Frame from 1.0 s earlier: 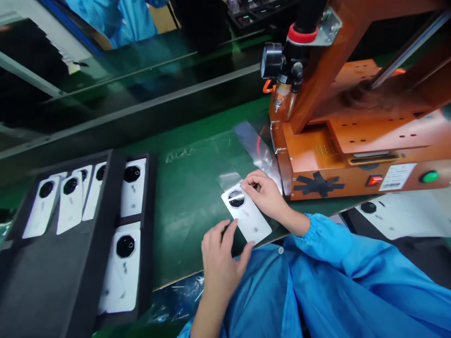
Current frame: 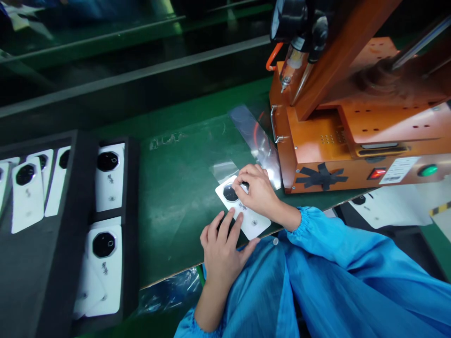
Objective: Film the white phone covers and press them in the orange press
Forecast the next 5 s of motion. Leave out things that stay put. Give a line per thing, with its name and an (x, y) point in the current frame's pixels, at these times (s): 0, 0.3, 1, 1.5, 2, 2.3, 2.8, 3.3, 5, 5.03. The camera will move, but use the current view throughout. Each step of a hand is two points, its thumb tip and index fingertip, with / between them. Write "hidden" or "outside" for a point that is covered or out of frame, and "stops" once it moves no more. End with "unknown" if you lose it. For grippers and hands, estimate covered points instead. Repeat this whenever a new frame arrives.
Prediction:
white phone cover: (242, 208) (243, 209) (243, 208) (239, 210) (316, 215) outside outside outside (419, 128) (410, 128)
left hand: (254, 237)/(242, 215) (254, 237)/(242, 215) (254, 237)/(243, 216) (249, 241)/(239, 218) (254, 191)/(256, 188) (337, 164)/(331, 154) (343, 160)/(324, 155) (343, 158)/(327, 155) unknown
right hand: (236, 185)/(236, 188) (236, 184)/(237, 188) (237, 185)/(236, 184) (263, 230)/(240, 223) (379, 235)/(370, 224) outside outside outside (411, 150)/(399, 139) (404, 146)/(390, 137)

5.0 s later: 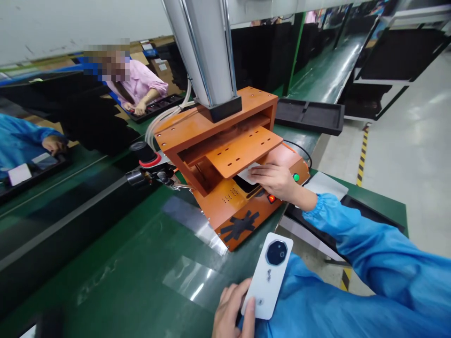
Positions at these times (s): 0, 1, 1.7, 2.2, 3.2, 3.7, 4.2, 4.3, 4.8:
white phone cover: (268, 276) (273, 248) (291, 249) (314, 205) (303, 208) stops
clear protective film: hidden hidden hidden hidden (178, 284) (175, 277) (172, 281) (184, 296) (191, 299)
left hand: (254, 298)/(255, 283) (250, 260)/(255, 262) (271, 267)/(276, 261) (274, 295)/(283, 291) (168, 273)/(163, 262) (165, 274)/(167, 268) (182, 279)/(163, 260) (185, 275)/(160, 257) outside
right hand: (259, 181)/(248, 181) (285, 182)/(280, 170) (299, 258)/(287, 239) (320, 206)/(321, 206) (173, 276)/(166, 282) (163, 274)/(163, 273) (175, 275)/(174, 276) (191, 287)/(185, 288) (203, 290)/(198, 296)

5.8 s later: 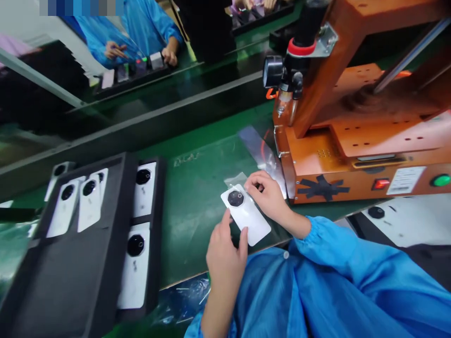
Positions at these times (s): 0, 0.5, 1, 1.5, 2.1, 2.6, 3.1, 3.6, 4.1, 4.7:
white phone cover: (246, 214) (248, 213) (247, 213) (247, 213) (245, 213) (247, 212) (302, 218) outside outside outside
clear protective film: (239, 185) (234, 198) (235, 197) (235, 198) (236, 199) hidden hidden hidden hidden hidden
left hand: (243, 230)/(228, 212) (256, 242)/(248, 223) (255, 241)/(248, 223) (255, 242)/(248, 223) (256, 242)/(249, 224) (255, 242)/(253, 229) (251, 188)/(250, 181) (327, 160)/(321, 154) (325, 163)/(322, 155) (349, 153)/(334, 155)
right hand: (248, 186)/(247, 189) (237, 195)/(237, 200) (241, 193)/(240, 196) (241, 194)/(240, 196) (250, 200)/(244, 189) (263, 241)/(251, 226) (336, 246)/(314, 229) outside outside outside

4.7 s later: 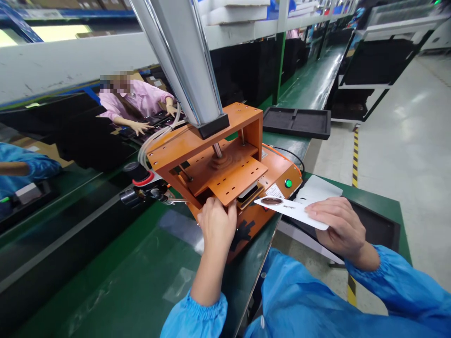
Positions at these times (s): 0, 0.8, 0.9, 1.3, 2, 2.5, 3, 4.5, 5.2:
white phone cover: hidden (249, 266) (254, 275) (259, 285) (261, 267) (260, 244) (302, 247) (289, 222) (289, 222)
white phone cover: (291, 210) (263, 192) (247, 189) (239, 187) (239, 189) (244, 189) (244, 189) hidden hidden
clear protective film: (180, 284) (180, 284) (180, 284) (180, 284) (180, 284) hidden hidden (184, 285) (136, 294)
left hand: (231, 200)/(228, 202) (235, 285)/(239, 303) (241, 296)/(248, 311) (250, 303)/(258, 317) (251, 293)/(258, 296) (247, 266)/(248, 270) (299, 281)/(295, 266) (164, 285)/(157, 278) (113, 314)/(115, 301)
right hand: (313, 217)/(310, 218) (281, 201)/(274, 199) (262, 196)/(250, 195) (247, 189)/(238, 189) (244, 204)/(238, 193) (300, 192)/(288, 183) (304, 245)/(298, 243) (223, 305)/(217, 310) (220, 307)/(214, 313)

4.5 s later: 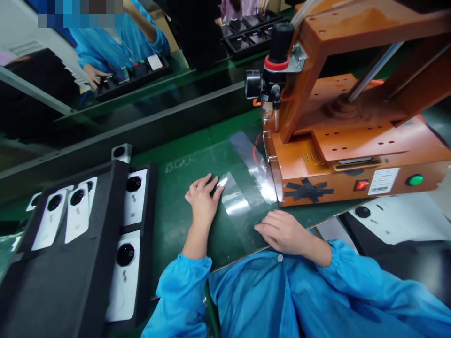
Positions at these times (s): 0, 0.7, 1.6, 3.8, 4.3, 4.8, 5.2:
white phone cover: hidden hidden hidden hidden hidden (178, 157) (176, 185)
stack of white phone covers: (121, 154) (121, 154) (121, 154) hidden (174, 140) (180, 162) (176, 189)
clear protective film: (233, 196) (206, 179) (231, 220) hidden hidden hidden (258, 234)
left hand: (224, 186)/(220, 179) (196, 180)/(195, 173) (226, 209)/(228, 202) unknown
right hand: (263, 231)/(256, 230) (261, 230)/(254, 230) (236, 205)/(229, 203) unknown

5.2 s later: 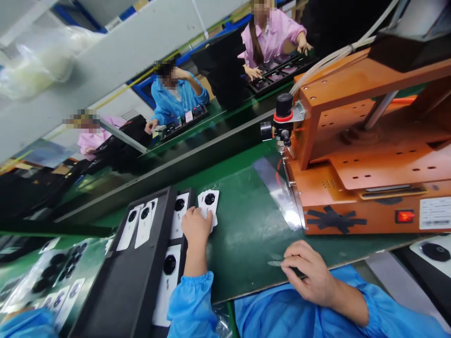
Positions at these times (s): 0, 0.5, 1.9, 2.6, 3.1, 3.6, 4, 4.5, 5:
white phone cover: (208, 207) (208, 208) (261, 249) (261, 250) (261, 250) (316, 279) outside (384, 174) (374, 177)
clear protective film: (277, 262) (274, 259) (251, 231) (252, 231) (252, 231) hidden hidden hidden hidden
left hand: (210, 210)/(200, 209) (204, 208)/(197, 207) (277, 281)/(264, 259) (276, 282)/(265, 259) (275, 281)/(264, 259) (287, 268)/(296, 252) (411, 147)/(394, 147) (332, 265)/(335, 279) (325, 277)/(330, 292)
right hand: (288, 267)/(283, 267) (287, 264)/(282, 263) (253, 227)/(253, 231) (254, 225)/(255, 228) (260, 229)/(254, 220) (349, 303)/(331, 301) outside (410, 186)/(388, 174) (396, 183)/(377, 179)

